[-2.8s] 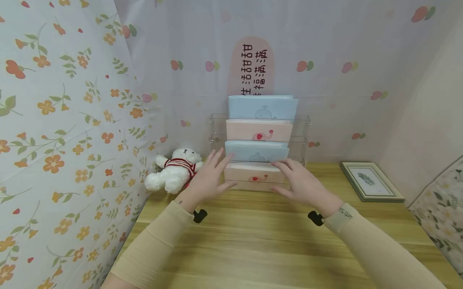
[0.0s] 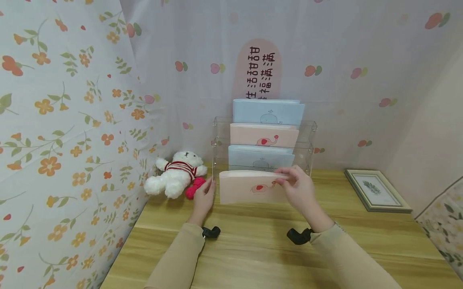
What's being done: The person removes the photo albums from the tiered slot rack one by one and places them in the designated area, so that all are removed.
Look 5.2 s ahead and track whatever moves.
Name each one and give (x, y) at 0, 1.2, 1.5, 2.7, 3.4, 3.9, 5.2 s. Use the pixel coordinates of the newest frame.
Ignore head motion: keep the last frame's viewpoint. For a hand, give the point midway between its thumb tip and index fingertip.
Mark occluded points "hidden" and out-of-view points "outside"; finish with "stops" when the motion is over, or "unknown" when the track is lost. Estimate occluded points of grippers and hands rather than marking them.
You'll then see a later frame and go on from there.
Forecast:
pink elephant photo album: (252, 187) (258, 213) (258, 215) (256, 220) stops
right hand: (278, 177) (275, 197) (275, 198) (274, 203) (280, 185) (292, 162) (277, 153)

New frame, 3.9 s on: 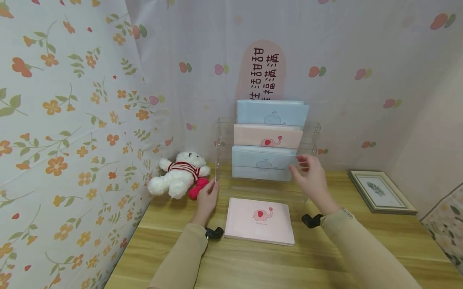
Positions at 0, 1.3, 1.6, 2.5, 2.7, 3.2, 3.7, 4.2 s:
blue whale photo album: (263, 163) (262, 163) (262, 163) (262, 162) (262, 158) (264, 157) (265, 183) (262, 218)
right hand: (296, 163) (280, 154) (279, 155) (281, 155) (283, 151) (288, 152) (290, 175) (287, 208)

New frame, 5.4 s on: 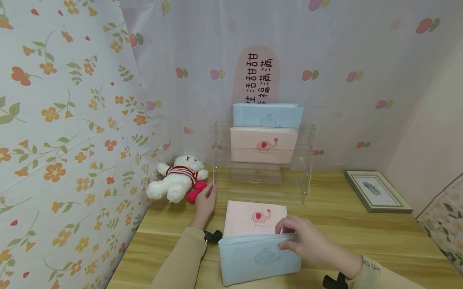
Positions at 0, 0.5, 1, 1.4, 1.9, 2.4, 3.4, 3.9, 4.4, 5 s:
pink elephant photo album: (263, 144) (263, 144) (263, 144) (263, 144) (263, 144) (263, 144) (262, 144) (260, 145) (262, 134) (277, 157)
right hand: (280, 243) (277, 243) (278, 244) (279, 246) (277, 240) (288, 167) (284, 131) (278, 133) (282, 125) (303, 142)

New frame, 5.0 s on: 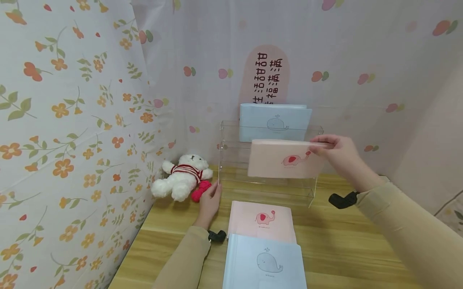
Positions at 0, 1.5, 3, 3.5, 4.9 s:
pink elephant photo album: (287, 159) (335, 216) (328, 219) stops
right hand: (311, 145) (354, 200) (336, 179) (324, 136) (298, 105)

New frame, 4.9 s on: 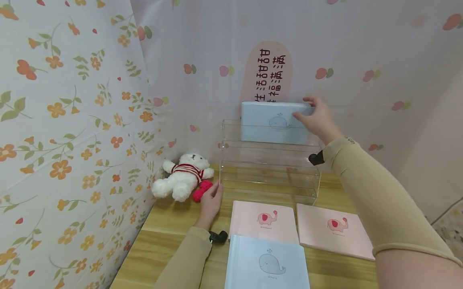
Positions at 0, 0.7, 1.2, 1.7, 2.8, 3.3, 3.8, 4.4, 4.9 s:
blue whale photo album: (276, 123) (276, 123) (284, 108) (306, 141) (340, 234) (349, 257) (351, 264) (353, 272) (352, 273)
right hand: (302, 103) (299, 109) (315, 100) (337, 131) (368, 217) (376, 234) unknown

